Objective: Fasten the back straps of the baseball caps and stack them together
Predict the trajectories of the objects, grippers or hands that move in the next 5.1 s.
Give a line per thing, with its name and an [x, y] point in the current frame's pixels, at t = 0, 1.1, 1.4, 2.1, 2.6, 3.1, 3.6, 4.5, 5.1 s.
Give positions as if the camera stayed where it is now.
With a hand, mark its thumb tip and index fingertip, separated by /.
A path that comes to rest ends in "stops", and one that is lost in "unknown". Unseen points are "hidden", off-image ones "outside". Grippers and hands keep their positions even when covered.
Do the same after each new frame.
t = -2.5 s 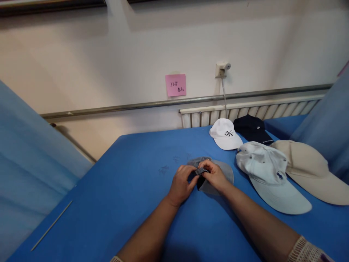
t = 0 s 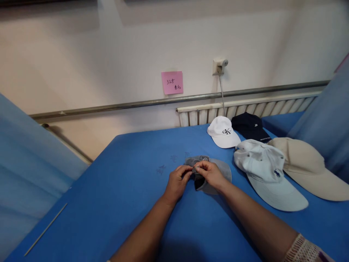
gray baseball cap: [208, 173] [207, 174] [207, 174] [207, 175] [205, 174] [204, 175] [201, 174] [183, 178] [184, 184]
left hand: [191, 173]/[194, 170] [191, 172]/[189, 167] [191, 175]/[188, 172] [184, 167]/[191, 166] [178, 165]/[178, 167] [186, 170]/[186, 170] [192, 173]/[188, 180] [156, 162]/[162, 162] [161, 163]/[167, 163]
right hand: [195, 169]/[195, 170] [195, 173]/[193, 167] [195, 172]/[193, 167] [197, 171]/[195, 166] [199, 172]/[197, 168] [199, 172]/[198, 168] [213, 156]/[211, 155] [195, 173]/[199, 164] [201, 168]/[198, 169]

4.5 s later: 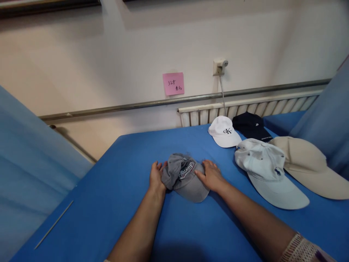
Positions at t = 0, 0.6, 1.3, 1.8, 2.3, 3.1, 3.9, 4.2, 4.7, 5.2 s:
gray baseball cap: [184, 176] [186, 181] [165, 150] [146, 173] stops
light blue baseball cap: [266, 170] [266, 170] [266, 170] [266, 170] [269, 166] [215, 163] [221, 161] stops
left hand: [158, 161]/[164, 161] [163, 162]/[169, 162] [156, 160]/[155, 154] [129, 182]/[128, 177] unknown
right hand: [196, 171]/[200, 163] [201, 166]/[199, 167] [199, 166]/[198, 165] [197, 171]/[197, 169] [239, 170]/[240, 160] [224, 166]/[218, 165] [205, 167]/[205, 166] [205, 168]/[204, 167] [203, 176]/[201, 169] [200, 181]/[195, 174]

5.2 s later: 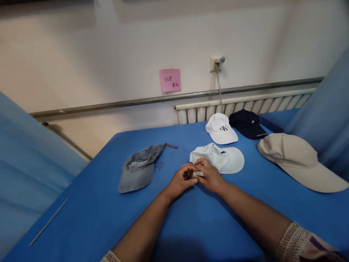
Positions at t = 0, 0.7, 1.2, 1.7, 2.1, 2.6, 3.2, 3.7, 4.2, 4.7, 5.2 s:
light blue baseball cap: [216, 159] [215, 160] [214, 160] [214, 160] [213, 161] [206, 167] [198, 150] [156, 133] [147, 150] [139, 165] [139, 165]
white CK baseball cap: [221, 128] [221, 128] [221, 128] [221, 128] [221, 128] [221, 128] [221, 128] [221, 128] [221, 128] [221, 128] [200, 131]
left hand: [199, 181]/[196, 174] [185, 168]/[185, 171] [192, 177]/[192, 173] [192, 175]/[195, 179] [184, 171]/[184, 174] [173, 163]/[175, 164] [180, 163]/[182, 164] [154, 151]/[151, 146] unknown
right hand: [195, 178]/[191, 171] [194, 178]/[189, 173] [195, 179]/[192, 175] [193, 181]/[189, 172] [194, 185]/[189, 178] [225, 151]/[228, 149] [215, 155]/[213, 148] [200, 172]/[197, 171] [203, 167]/[203, 167] [222, 141]/[225, 139] [225, 147]/[225, 145]

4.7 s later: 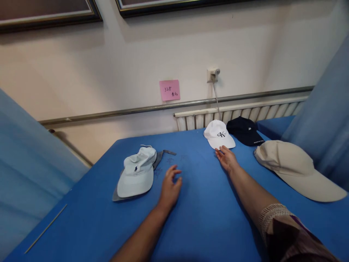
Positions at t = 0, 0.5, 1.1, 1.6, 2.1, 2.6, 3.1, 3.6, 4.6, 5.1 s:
white CK baseball cap: [219, 135] [197, 138] [202, 158] [202, 161] [203, 162] [204, 163] [201, 166] [191, 164] [137, 161] [137, 167]
left hand: [180, 179]/[181, 174] [177, 164]/[181, 165] [185, 173]/[182, 165] [194, 181]/[194, 175] [188, 177]/[185, 171] [192, 180]/[193, 180] [177, 177]/[182, 171] [170, 167]/[170, 164] [127, 183]/[125, 180] [151, 187]/[149, 184]
right hand: [219, 148]/[223, 146] [222, 154]/[222, 152] [195, 175]/[191, 167] [194, 180]/[194, 179] [194, 177]/[197, 177] [190, 181]/[191, 177] [220, 154]/[224, 152] [214, 159]/[210, 159] [191, 183]/[190, 181] [226, 174]/[226, 170]

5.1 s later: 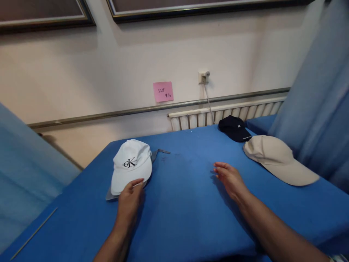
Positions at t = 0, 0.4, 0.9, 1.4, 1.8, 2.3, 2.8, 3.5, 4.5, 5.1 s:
beige baseball cap: [277, 158] [262, 158] [245, 159] [198, 159] [200, 157] [200, 156] [199, 157] [199, 158] [196, 160] [196, 161]
left hand: [146, 183]/[144, 181] [195, 179]/[196, 179] [191, 174]/[191, 172] [179, 169]/[178, 164] [182, 169]/[177, 162] [185, 176]/[186, 171] [182, 173]/[178, 175] [187, 177]/[185, 170] [179, 177]/[183, 179] [173, 176]/[180, 176]

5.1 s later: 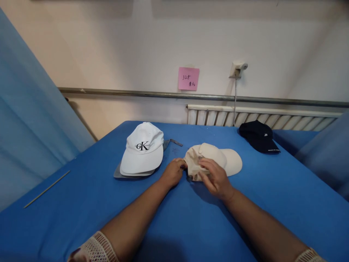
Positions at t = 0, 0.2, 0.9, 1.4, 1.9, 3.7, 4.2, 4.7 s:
beige baseball cap: [213, 160] [210, 159] [211, 138] [198, 141] [145, 142] [141, 140] stops
dark navy baseball cap: [258, 137] [258, 137] [258, 137] [258, 137] [258, 137] [267, 140] [215, 158] [220, 155]
left hand: [182, 169]/[190, 170] [182, 171]/[190, 158] [176, 156]/[176, 151] [188, 158]/[186, 154] [122, 157]/[118, 151] [204, 171]/[206, 171] [189, 152]/[191, 155] [194, 159]/[193, 156]
right hand: [202, 174]/[199, 164] [232, 152]/[235, 147] [232, 153]/[231, 148] [197, 170]/[194, 167] [196, 175]/[193, 174] [276, 152]/[281, 151] [243, 151]/[244, 149] [207, 177]/[200, 169]

